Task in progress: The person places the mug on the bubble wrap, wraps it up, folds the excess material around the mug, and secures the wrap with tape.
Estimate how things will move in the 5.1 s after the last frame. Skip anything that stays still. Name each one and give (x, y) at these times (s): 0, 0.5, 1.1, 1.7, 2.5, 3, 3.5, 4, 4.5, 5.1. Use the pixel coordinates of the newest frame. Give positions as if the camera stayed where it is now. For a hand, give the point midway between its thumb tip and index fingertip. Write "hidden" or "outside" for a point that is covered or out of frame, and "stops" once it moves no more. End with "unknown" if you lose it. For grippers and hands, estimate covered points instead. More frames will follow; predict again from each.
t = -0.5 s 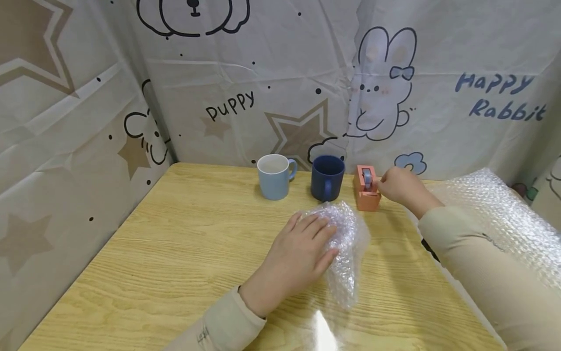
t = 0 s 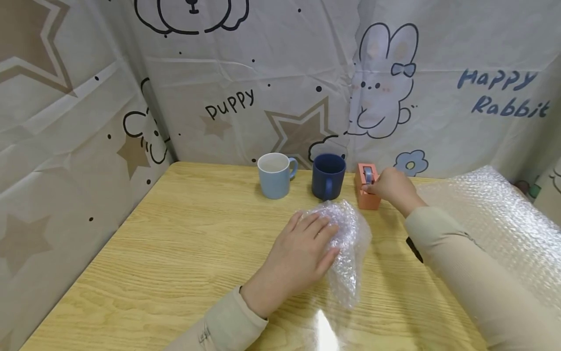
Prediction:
right hand: (362, 191) (361, 188) (366, 190) (364, 204) (358, 210) stops

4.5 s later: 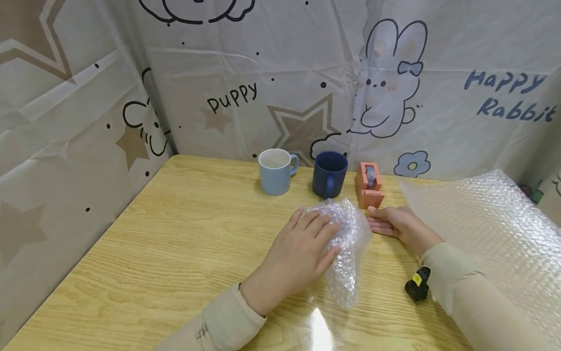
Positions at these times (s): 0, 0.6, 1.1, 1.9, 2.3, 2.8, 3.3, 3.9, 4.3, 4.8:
strip of clear tape: hidden hidden hidden (370, 188) (341, 183) (330, 195) (333, 201) (336, 200) (338, 203) hidden
right hand: (358, 210) (358, 211) (365, 209) (361, 187) (336, 185) (325, 198) (331, 201) (332, 198) (333, 202) (333, 209)

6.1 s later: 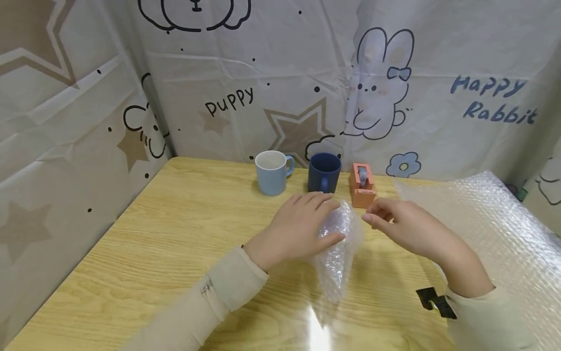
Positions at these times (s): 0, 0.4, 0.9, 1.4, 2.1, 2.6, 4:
bubble-wrapped pink mug: (337, 244) (337, 241) (337, 244) (312, 241) (236, 199) (220, 177) (221, 175)
left hand: (333, 216) (338, 218) (329, 223) (304, 219) (233, 178) (214, 159) (217, 156)
right hand: (354, 215) (364, 209) (359, 215) (357, 217) stops

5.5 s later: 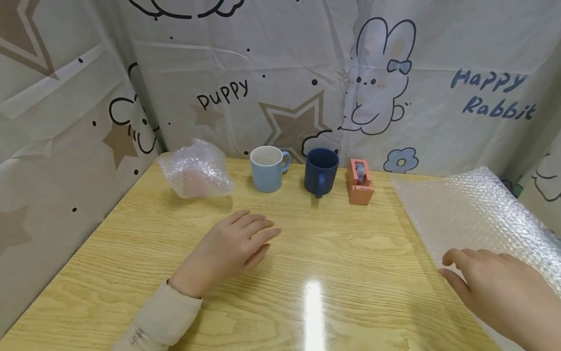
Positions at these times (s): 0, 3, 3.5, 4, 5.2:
bubble wrap sheet: (486, 226) hidden hidden (334, 212) (307, 254)
left hand: (268, 233) (253, 230) (232, 215) (210, 203) (183, 193)

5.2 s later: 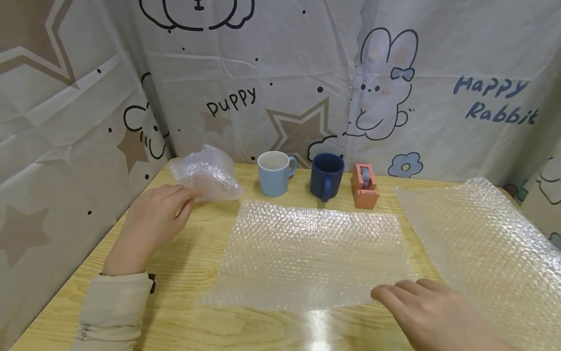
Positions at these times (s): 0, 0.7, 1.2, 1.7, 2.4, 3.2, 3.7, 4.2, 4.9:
bubble wrap sheet: (314, 255) (311, 266) (311, 266) (325, 270) stops
light blue mug: (273, 175) (273, 175) (273, 175) (273, 175) (273, 175) (280, 175) (280, 175) (280, 167) (289, 178)
left hand: (194, 196) (200, 199) (204, 201) (229, 204) (257, 195) (272, 162) (275, 163) (279, 155) (289, 166)
right hand: (362, 322) (361, 341) (358, 333) (374, 276) (427, 204) (398, 184) (394, 186) (391, 185) (386, 188)

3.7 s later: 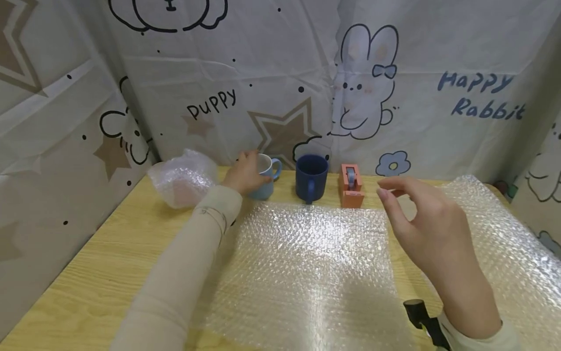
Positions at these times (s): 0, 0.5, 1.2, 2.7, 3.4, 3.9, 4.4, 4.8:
light blue mug: (264, 177) (263, 170) (268, 182) (311, 241) (305, 244) (300, 243) stops
left hand: (259, 165) (261, 157) (268, 169) (302, 229) (298, 223) (274, 215) (275, 225) (279, 232)
right hand: (370, 189) (367, 188) (362, 191) (346, 200) (349, 198) (351, 193) (351, 194) (363, 211)

